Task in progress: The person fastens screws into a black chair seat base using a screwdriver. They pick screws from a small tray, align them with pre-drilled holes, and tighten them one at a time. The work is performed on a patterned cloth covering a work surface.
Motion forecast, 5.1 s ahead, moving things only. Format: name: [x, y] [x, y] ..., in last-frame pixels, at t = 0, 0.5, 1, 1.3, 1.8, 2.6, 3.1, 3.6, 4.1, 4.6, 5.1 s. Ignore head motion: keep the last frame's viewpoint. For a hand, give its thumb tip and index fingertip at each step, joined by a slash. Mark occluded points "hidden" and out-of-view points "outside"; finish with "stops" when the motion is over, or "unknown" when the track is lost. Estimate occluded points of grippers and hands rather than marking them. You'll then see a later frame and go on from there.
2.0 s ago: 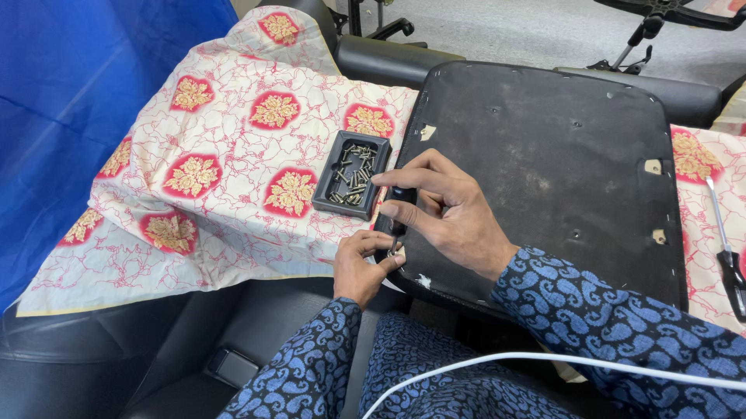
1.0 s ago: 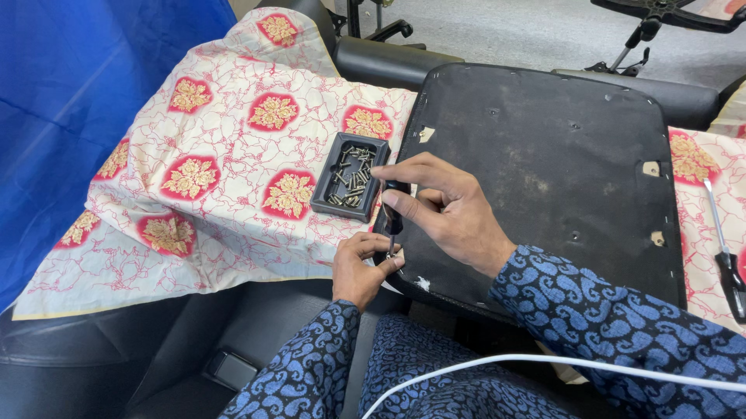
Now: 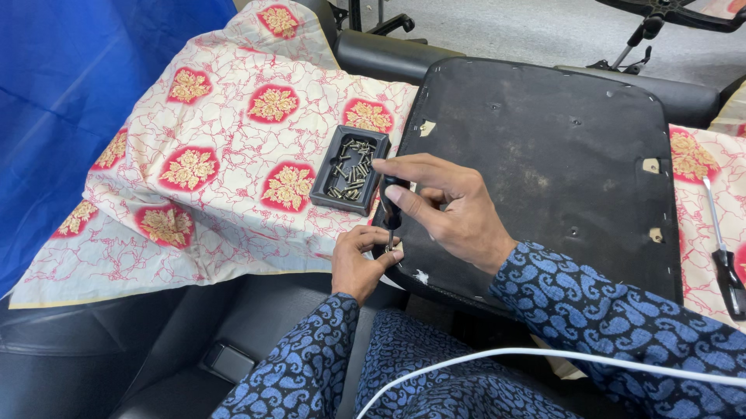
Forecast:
short black-handled screwdriver: [393, 211] [395, 210] [393, 212] [392, 216] [392, 218] [435, 212] [563, 223] [699, 226] [693, 235] [730, 220] [730, 220]
left hand: [400, 257]/[395, 241] [400, 258]/[396, 242] [400, 259]/[396, 243] [400, 259]/[396, 242] [400, 259]/[395, 242] [398, 254]/[392, 246] [451, 251]/[444, 246] [586, 185]/[571, 152] [554, 209]/[543, 185] [435, 192]/[427, 179] [354, 193]/[340, 184]
right hand: [396, 196]/[380, 168] [400, 193]/[384, 169] [395, 197]/[381, 173] [401, 196]/[380, 169] [389, 199]/[371, 169] [424, 217]/[425, 168] [559, 212]/[574, 180] [676, 257]/[685, 249] [666, 258]/[689, 264] [514, 179]/[519, 158] [370, 192]/[366, 170]

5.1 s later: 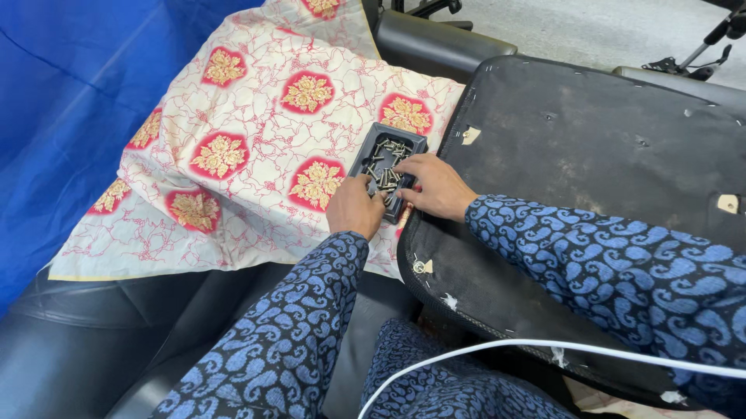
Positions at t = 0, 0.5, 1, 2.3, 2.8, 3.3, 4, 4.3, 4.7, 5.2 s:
metal screw: hidden hidden hidden [439, 170] [630, 177] [687, 203] [717, 166] [717, 162] stops
left hand: [383, 193]/[368, 182] [384, 196]/[368, 187] [369, 192]/[373, 174] [429, 180]/[431, 182] [603, 176]/[599, 196] [652, 197]/[628, 211] [607, 246]/[647, 177] stops
right hand: [400, 195]/[397, 169] [393, 183]/[381, 157] [391, 169]/[378, 159] [446, 170]/[440, 164] [625, 184]/[622, 166] [686, 204]/[691, 193] [712, 168]/[721, 160] [706, 167]/[717, 157] [702, 165]/[719, 169] [706, 162]/[714, 157]

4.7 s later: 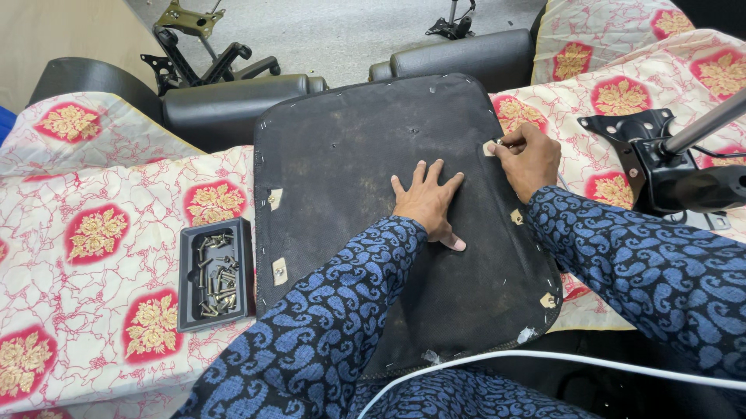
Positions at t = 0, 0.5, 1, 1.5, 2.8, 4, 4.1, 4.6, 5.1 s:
short black-handled screwdriver: hidden hidden hidden [552, 215] [606, 100] [579, 62] [578, 57] [566, 44] [569, 43]
left hand: [460, 252]/[460, 175] [460, 252]/[460, 175] [460, 254]/[460, 175] [460, 252]/[458, 173] [498, 148]/[496, 128] [503, 140]/[498, 131] [504, 140]/[498, 130] [504, 141]/[494, 133] [502, 141]/[491, 136]
right hand: [493, 147]/[506, 144] [494, 143]/[498, 136] [516, 144]/[524, 142] [544, 227]/[560, 216] [603, 94]/[666, 51] [556, 63]/[598, 5] [549, 60]/outside [531, 40]/outside [535, 40]/outside

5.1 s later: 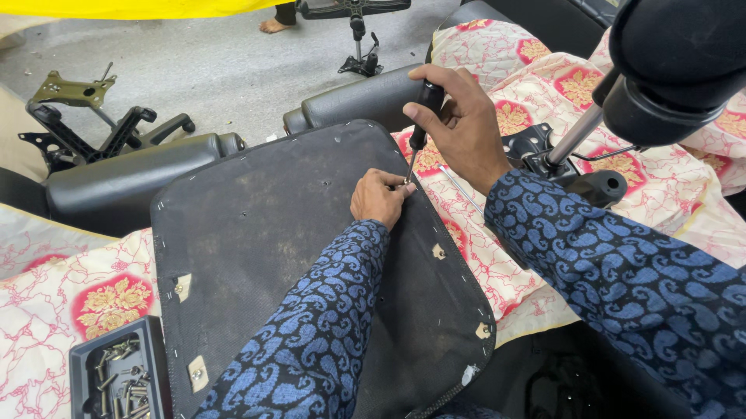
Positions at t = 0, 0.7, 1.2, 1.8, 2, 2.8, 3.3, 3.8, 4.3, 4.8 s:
left hand: [412, 187]/[401, 183] [408, 189]/[403, 184] [409, 191]/[404, 185] [410, 190]/[403, 184] [409, 190]/[402, 186] [408, 201]/[401, 184] [418, 228]/[403, 187] [416, 260]/[403, 185] [420, 259]/[397, 184] [415, 262]/[399, 185]
right hand: [409, 107]/[413, 72] [417, 100]/[422, 72] [417, 99]/[424, 73] [416, 107]/[423, 79] [425, 112]/[426, 71] [422, 107]/[429, 78] [414, 111]/[422, 76] [421, 109]/[423, 81] [422, 113]/[424, 82] [427, 112]/[426, 85]

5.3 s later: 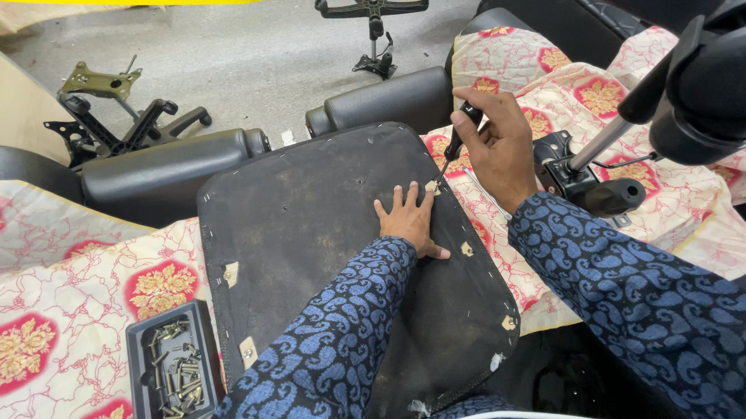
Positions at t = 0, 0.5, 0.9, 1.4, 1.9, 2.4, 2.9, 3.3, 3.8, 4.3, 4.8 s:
left hand: [447, 261]/[430, 187] [446, 262]/[432, 189] [446, 261]/[433, 187] [449, 259]/[431, 183] [444, 258]/[430, 184] [444, 258]/[433, 189] [434, 275]/[428, 210] [426, 280]/[426, 214] [422, 283]/[410, 212] stops
right hand: [459, 116]/[457, 88] [461, 110]/[457, 87] [453, 105]/[454, 80] [459, 104]/[455, 79] [456, 112]/[453, 85] [460, 118]/[456, 91] [473, 121]/[470, 90] [476, 111]/[478, 78] [481, 111]/[477, 84] [471, 119]/[470, 97] [463, 124]/[461, 101]

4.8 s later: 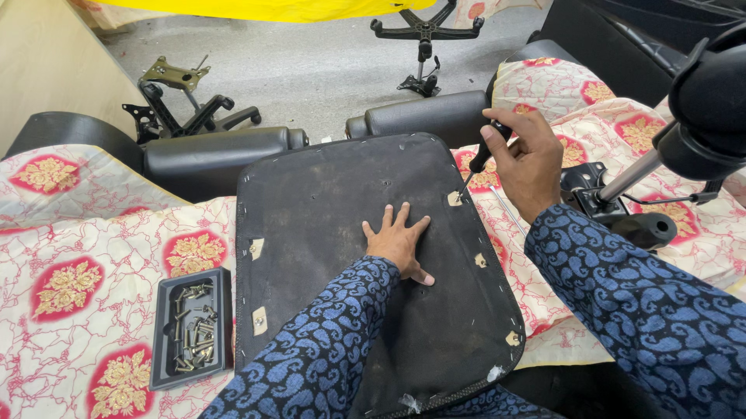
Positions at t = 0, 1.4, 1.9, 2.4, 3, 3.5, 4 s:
left hand: [431, 288]/[428, 219] [435, 287]/[430, 218] [435, 286]/[429, 218] [436, 286]/[430, 216] [434, 283]/[429, 214] [424, 268]/[444, 197] [426, 250]/[449, 194]
right hand: [487, 131]/[489, 109] [513, 124]/[508, 97] [500, 120]/[498, 94] [501, 120]/[498, 96] [500, 122]/[500, 99] [497, 124]/[494, 96] [504, 124]/[500, 92]

